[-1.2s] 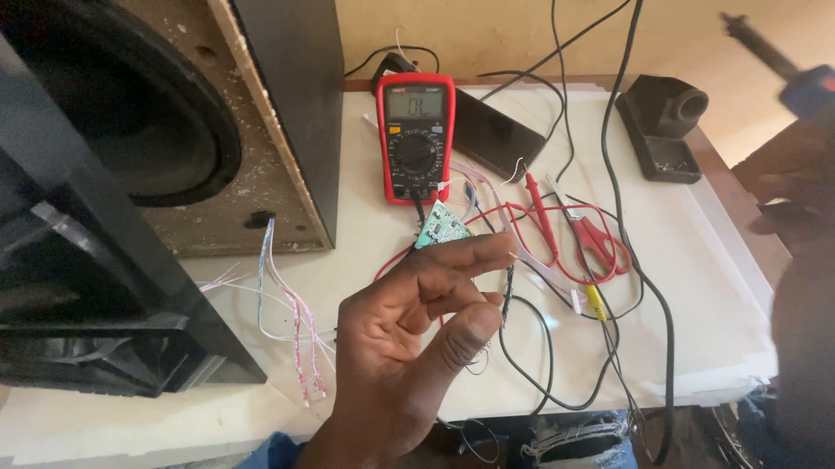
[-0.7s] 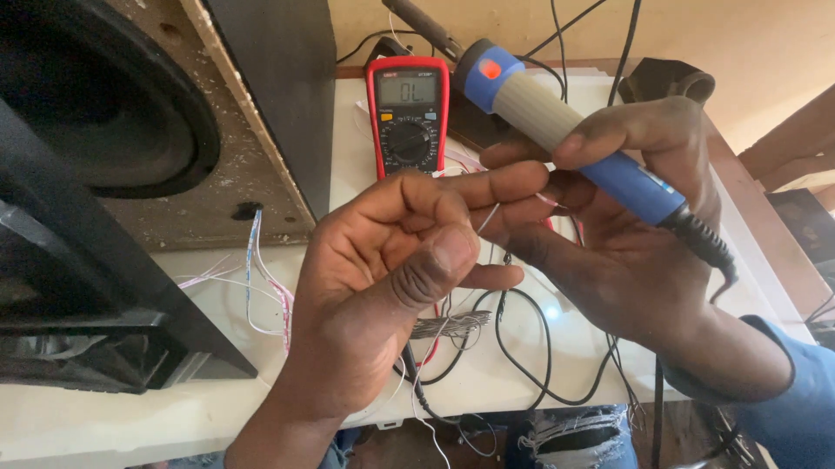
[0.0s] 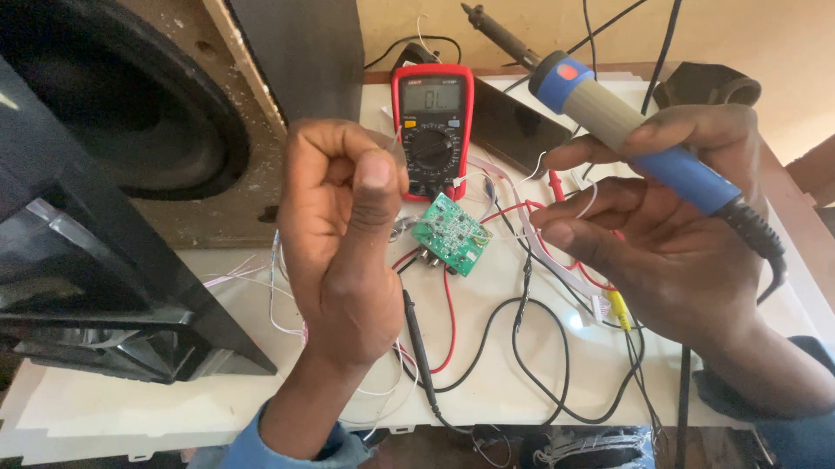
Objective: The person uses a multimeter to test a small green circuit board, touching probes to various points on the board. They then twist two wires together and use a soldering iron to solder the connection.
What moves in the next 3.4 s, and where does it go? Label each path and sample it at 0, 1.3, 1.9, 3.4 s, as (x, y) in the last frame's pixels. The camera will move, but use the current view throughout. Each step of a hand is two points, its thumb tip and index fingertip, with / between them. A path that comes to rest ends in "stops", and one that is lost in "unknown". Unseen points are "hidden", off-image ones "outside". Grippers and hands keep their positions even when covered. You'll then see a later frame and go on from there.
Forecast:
blue and grey soldering iron: (607, 117) (750, 23) (562, 161) (692, 170)
small green circuit board: (451, 234) (451, 234) (451, 234) (505, 212)
thin white wire: (587, 202) (508, 130) (489, 243) (488, 247)
left hand: (370, 159)/(377, 163) (479, 171)/(493, 184) (466, 252)/(465, 246) (454, 263)/(459, 263)
right hand: (553, 238)/(651, 142) (596, 141)/(733, 40) (517, 248)/(554, 223) (517, 299)/(618, 215)

